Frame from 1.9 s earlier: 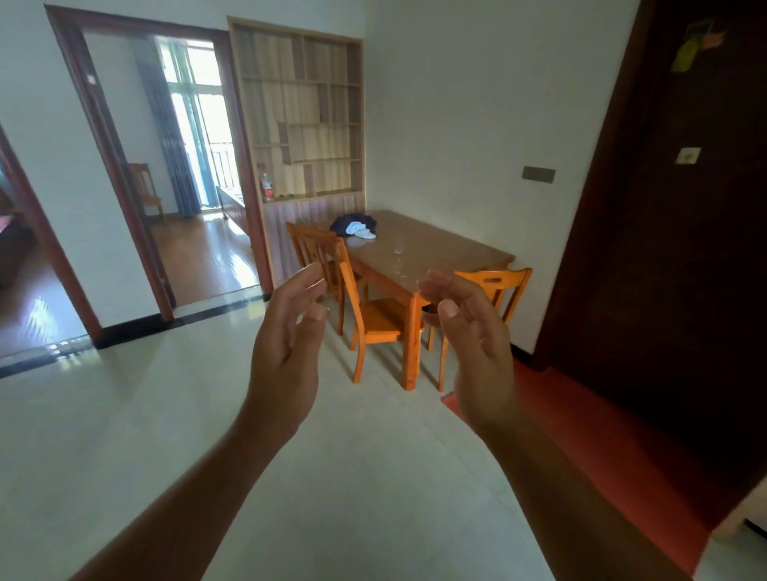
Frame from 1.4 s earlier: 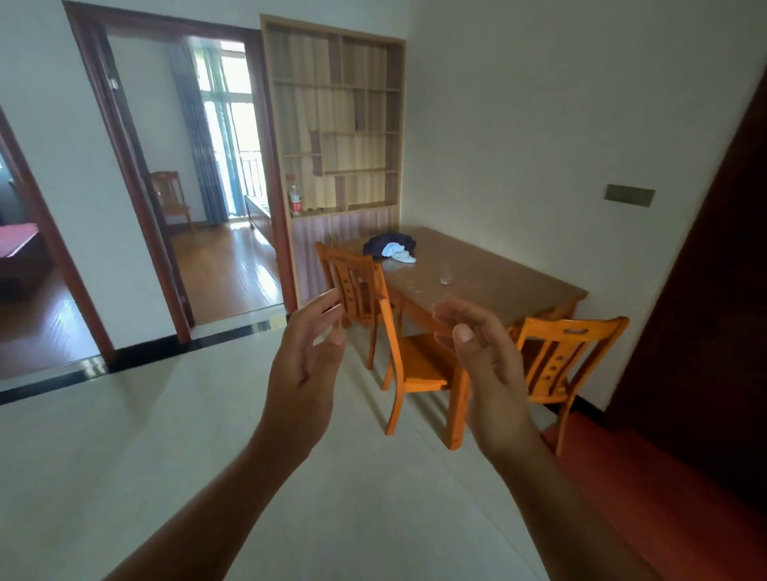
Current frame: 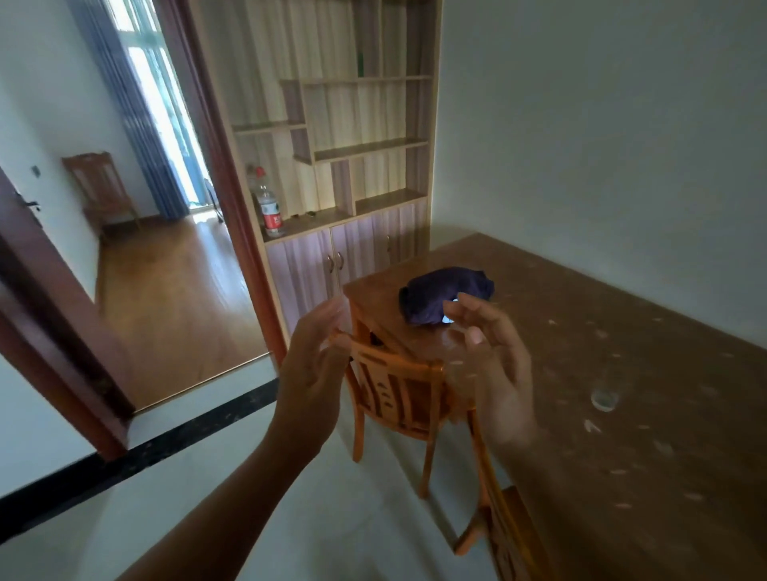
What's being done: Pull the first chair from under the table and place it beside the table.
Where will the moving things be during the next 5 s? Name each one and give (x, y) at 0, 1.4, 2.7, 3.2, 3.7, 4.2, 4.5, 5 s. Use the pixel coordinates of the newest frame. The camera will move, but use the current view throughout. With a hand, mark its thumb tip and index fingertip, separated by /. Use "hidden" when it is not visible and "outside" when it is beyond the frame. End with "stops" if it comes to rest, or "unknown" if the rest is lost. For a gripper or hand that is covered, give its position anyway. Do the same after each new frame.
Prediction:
orange wooden chair: (398, 395) (388, 383) (358, 396) (356, 393) (329, 409) (273, 445) (242, 472) (209, 517)
left hand: (340, 327)/(351, 303) (345, 353)/(354, 339) (298, 331)/(295, 336) (304, 310)/(306, 314) (286, 291)/(289, 295) (197, 315)/(209, 316) (154, 333)/(166, 334) (110, 380)/(120, 379)
right hand: (466, 327)/(454, 302) (384, 366)/(392, 360) (323, 368)/(324, 366) (334, 350)/(334, 348) (321, 334)/(319, 329) (214, 370)/(219, 362) (166, 395)/(178, 382) (118, 449)/(131, 437)

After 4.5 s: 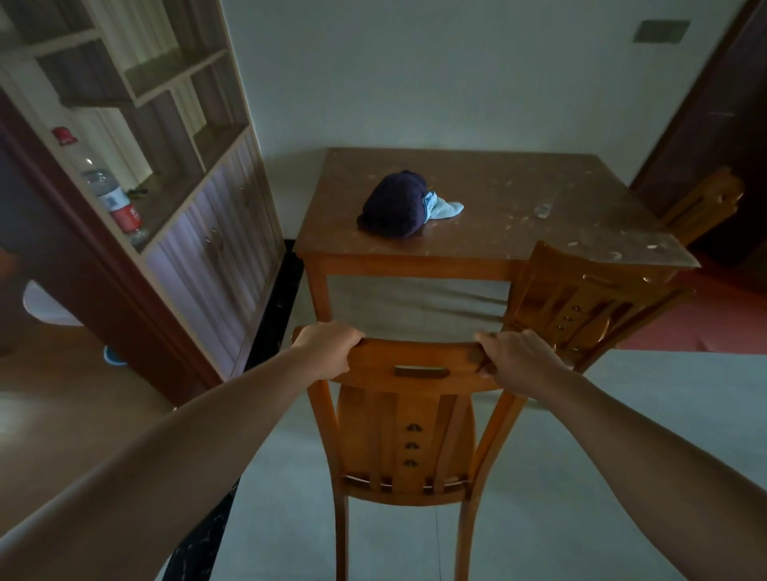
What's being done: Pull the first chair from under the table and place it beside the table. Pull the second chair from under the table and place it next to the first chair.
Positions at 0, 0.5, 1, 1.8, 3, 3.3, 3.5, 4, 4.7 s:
orange wooden chair: (410, 441) (437, 527) outside outside (395, 526) stops
left hand: (348, 360)/(357, 350) (362, 445)/(367, 432) (368, 528)/(380, 513) outside unknown
right hand: (475, 367)/(477, 346) (494, 441)/(494, 420) (521, 531)/(520, 513) outside unknown

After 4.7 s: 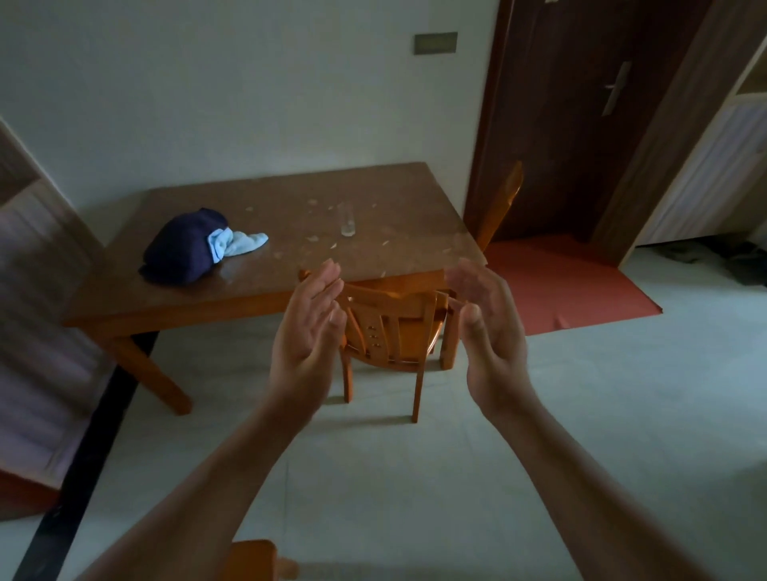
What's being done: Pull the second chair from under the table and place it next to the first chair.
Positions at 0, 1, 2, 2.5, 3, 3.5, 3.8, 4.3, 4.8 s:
orange wooden chair: (386, 333) (385, 310) (414, 318) (418, 306) (429, 323) (438, 401) (449, 470) outside outside
left hand: (344, 301)/(333, 260) (335, 300)/(344, 282) (377, 318)/(387, 315) (382, 291)/(387, 295) (384, 281)/(384, 272) (378, 344)/(380, 334) (374, 414)/(378, 402) outside outside
right hand: (465, 294)/(458, 259) (385, 310)/(391, 297) (459, 311)/(452, 313) (455, 285)/(459, 284) (466, 261)/(463, 250) (488, 326)/(488, 311) (509, 390)/(512, 374) (517, 555)/(507, 520) outside

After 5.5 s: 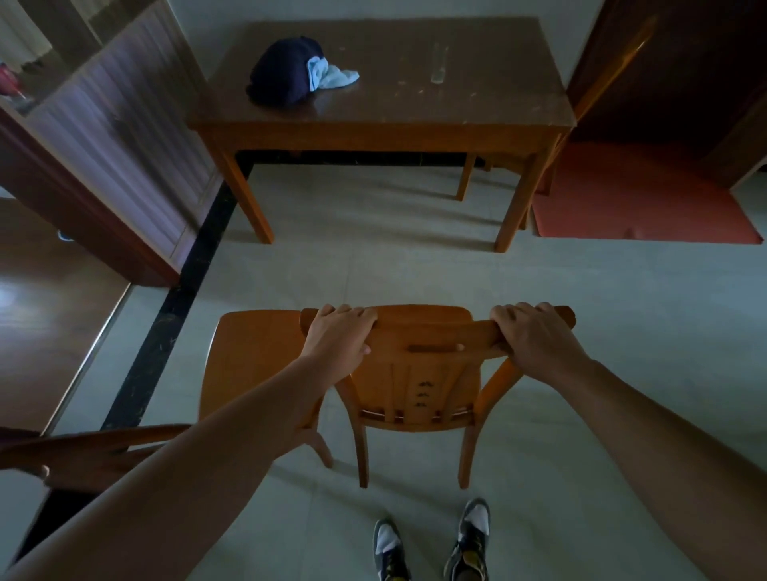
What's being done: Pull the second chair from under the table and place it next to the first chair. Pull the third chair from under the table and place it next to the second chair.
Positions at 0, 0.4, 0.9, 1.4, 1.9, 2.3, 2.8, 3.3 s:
orange wooden chair: (419, 381) (424, 411) (430, 445) (424, 462) (420, 369) stops
left hand: (371, 344)/(371, 319) (371, 403)/(369, 385) (359, 477)/(360, 461) (386, 529)/(375, 481) (380, 421)/(377, 383) (506, 320)/(486, 210) unknown
right hand: (500, 341)/(499, 324) (504, 395)/(504, 382) (497, 481)/(494, 465) (465, 535)/(482, 496) (503, 434)/(495, 385) outside/(747, 254) unknown

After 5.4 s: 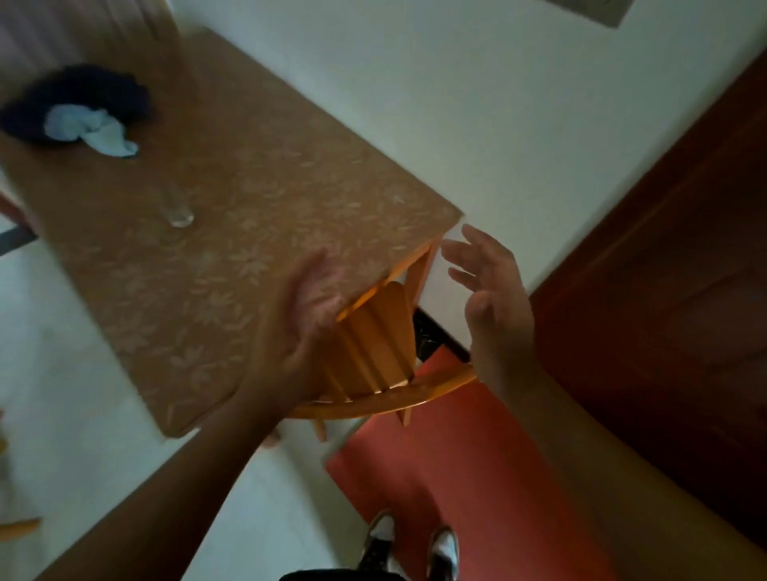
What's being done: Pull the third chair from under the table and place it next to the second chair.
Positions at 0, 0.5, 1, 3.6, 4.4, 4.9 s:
orange wooden chair: (374, 357) (372, 363) (377, 358) outside outside outside

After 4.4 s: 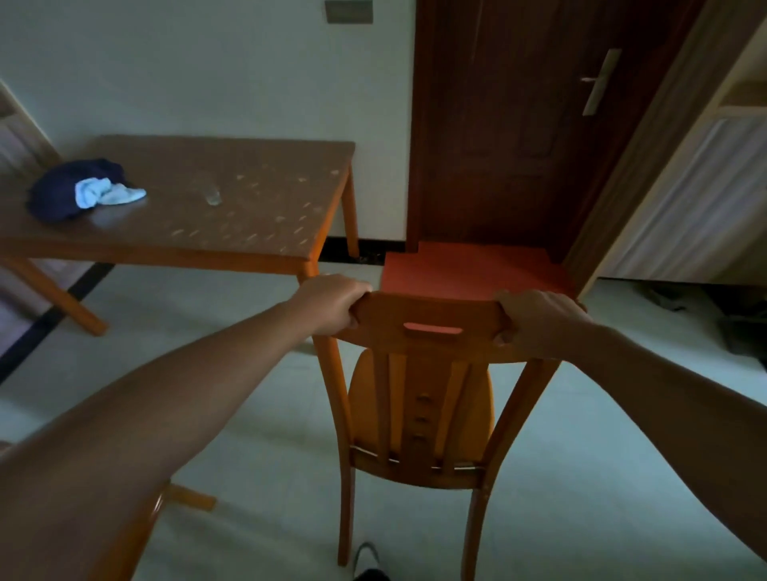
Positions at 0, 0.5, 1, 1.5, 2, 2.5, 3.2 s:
orange wooden chair: (422, 405) outside outside outside outside outside outside
left hand: (353, 322)/(364, 316) (208, 463)/(217, 457) (59, 559)/(59, 555) (14, 535)/(12, 531) outside/(7, 540) outside outside
right hand: (492, 338)/(495, 316) (383, 501)/(391, 477) outside/(246, 574) (155, 565)/(158, 554) outside/(141, 567) outside outside

